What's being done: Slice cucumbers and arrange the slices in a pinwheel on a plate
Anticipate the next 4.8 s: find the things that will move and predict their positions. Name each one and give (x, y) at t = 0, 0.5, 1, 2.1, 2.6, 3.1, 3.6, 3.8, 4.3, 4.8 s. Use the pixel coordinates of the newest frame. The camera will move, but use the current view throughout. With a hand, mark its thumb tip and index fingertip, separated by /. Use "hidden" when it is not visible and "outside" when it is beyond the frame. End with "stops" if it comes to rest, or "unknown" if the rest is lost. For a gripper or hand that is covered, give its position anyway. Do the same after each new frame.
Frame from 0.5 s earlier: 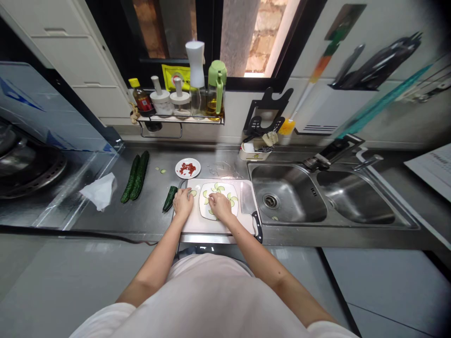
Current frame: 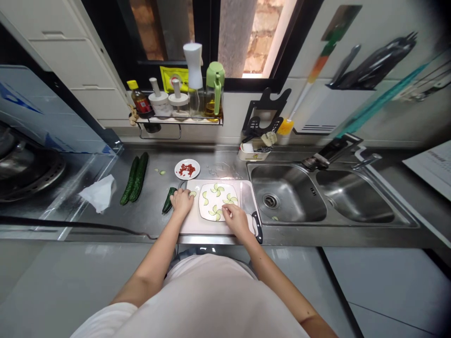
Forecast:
half-moon cucumber slice: (193, 193) (193, 193) (198, 193) (207, 196) (207, 194) (207, 196) stops
half-moon cucumber slice: (192, 194) (191, 193) (196, 193) (204, 195) (202, 195) (201, 197) (201, 197) (201, 197) (199, 196) (204, 196)
left hand: (192, 194)/(190, 192) (191, 195)/(192, 192) (197, 194)/(195, 190) (204, 190)/(211, 196) (206, 196)/(203, 190) (202, 197)/(200, 195) (201, 198)/(201, 197) (201, 198)/(201, 197) (199, 198)/(200, 197) (201, 201)/(205, 199)
right hand: (225, 208)/(221, 209) (229, 212)/(225, 213) (228, 200)/(224, 200) (211, 192)/(211, 195) (210, 193)/(211, 196) (209, 195)/(210, 197) (209, 196)/(209, 197) (210, 196)/(210, 196) (209, 197)/(210, 195) (215, 192)/(215, 192)

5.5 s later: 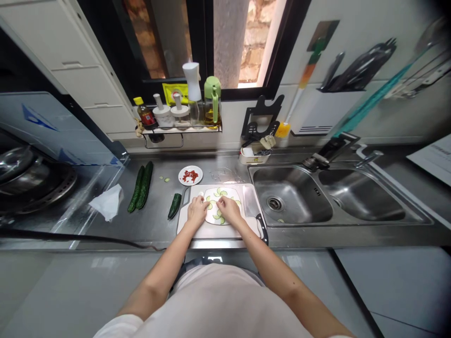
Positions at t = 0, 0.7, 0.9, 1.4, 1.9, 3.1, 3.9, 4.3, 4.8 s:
small red chili piece: hidden hidden hidden hidden hidden (215, 180) (217, 183) (221, 191) (221, 191)
left hand: (206, 205)/(210, 204) (185, 185)/(186, 182) (186, 179)/(187, 177) (184, 174)/(185, 174) unknown
right hand: (218, 202)/(218, 204) (232, 206)/(231, 208) (230, 206)/(230, 209) (231, 205)/(231, 208) (231, 204)/(231, 207) (218, 181)/(218, 183) (222, 184)/(221, 187) (223, 190)/(223, 193) (223, 191)/(223, 193)

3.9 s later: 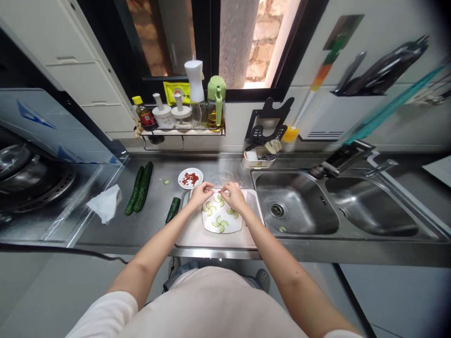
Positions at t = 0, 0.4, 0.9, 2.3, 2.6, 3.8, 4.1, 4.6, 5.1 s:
small red chili piece: (217, 191) (221, 198) stops
left hand: (213, 192)/(213, 188) (216, 197)/(216, 196) (219, 197)/(219, 197) (218, 196)/(219, 196) (217, 196)/(216, 195) (187, 181)/(185, 181) (188, 181)/(187, 182) (197, 181)/(193, 180) (190, 183)/(189, 178)
right hand: (222, 191)/(221, 195) (223, 197)/(223, 199) (223, 197)/(223, 199) (225, 196)/(225, 197) (228, 196)/(227, 197) (239, 220)/(237, 222) stops

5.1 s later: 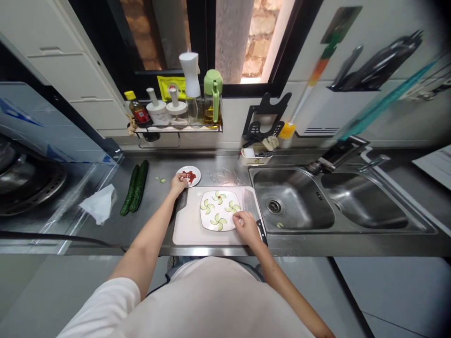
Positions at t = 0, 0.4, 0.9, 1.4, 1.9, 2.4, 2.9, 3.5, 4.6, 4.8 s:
small red chili piece: hidden hidden hidden hidden hidden (193, 181) (204, 184) (231, 192) (233, 208) (233, 208)
left hand: (187, 182)/(186, 176) (183, 184)/(185, 177) (182, 185)/(186, 179) (183, 182)/(184, 175) (190, 179)/(189, 175) (192, 179)/(191, 177) (189, 177)/(188, 178) (201, 183)/(202, 181) (228, 205)/(229, 204) (228, 206)/(229, 205)
right hand: (235, 217)/(233, 219) (236, 217)/(233, 220) (235, 218)/(232, 220) (221, 210)/(219, 212) (199, 185)/(197, 186) (194, 182)/(193, 182) (206, 184)/(204, 186) (233, 193)/(232, 195) (236, 208)/(234, 208) (235, 208)/(234, 209)

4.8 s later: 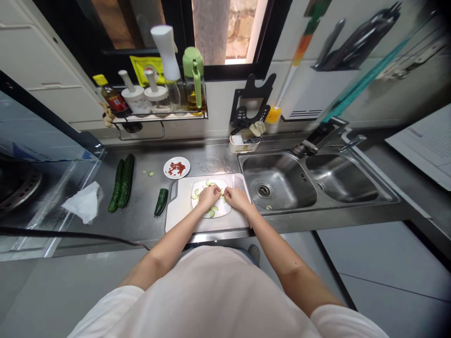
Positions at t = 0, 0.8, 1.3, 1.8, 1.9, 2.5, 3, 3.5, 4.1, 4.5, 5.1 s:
small red chili piece: hidden hidden hidden hidden hidden hidden hidden (176, 172) (196, 188) (206, 199) (207, 200)
left hand: (219, 193)/(220, 192) (220, 193)/(221, 192) (221, 193)/(221, 192) (218, 189)/(219, 187) (214, 185)/(214, 183) (174, 172)/(175, 171) (177, 172)/(177, 173) (178, 170)/(176, 172) (198, 188)/(197, 189) (209, 200)/(207, 202) (209, 200)/(206, 204)
right hand: (226, 194)/(225, 195) (226, 193)/(226, 192) (225, 193)/(225, 193) (226, 188)/(225, 189) (226, 188)/(226, 189) (225, 199)/(225, 201) (228, 200)/(228, 203) (226, 200)/(226, 202) (218, 196)/(217, 198) (209, 202)/(207, 202) (211, 202)/(210, 205)

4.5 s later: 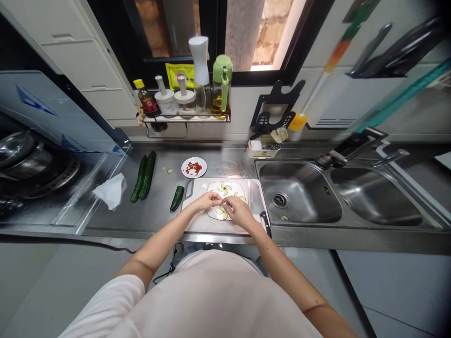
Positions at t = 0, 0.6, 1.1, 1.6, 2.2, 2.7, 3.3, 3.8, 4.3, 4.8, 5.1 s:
small red chili piece: (222, 201) (223, 202) (224, 210) stops
left hand: (225, 203)/(222, 204) (225, 202)/(221, 206) (219, 207)/(219, 206) (221, 210)/(220, 210) (221, 208)/(220, 208) (222, 210)/(221, 210) (202, 180)/(201, 180) (193, 172)/(193, 171) stops
right hand: (225, 204)/(222, 204) (226, 205)/(225, 207) (228, 210)/(226, 211) (226, 211)/(226, 213) (228, 209)/(227, 210) (227, 210)/(227, 212) (235, 206)/(233, 209) (241, 208)/(239, 210) stops

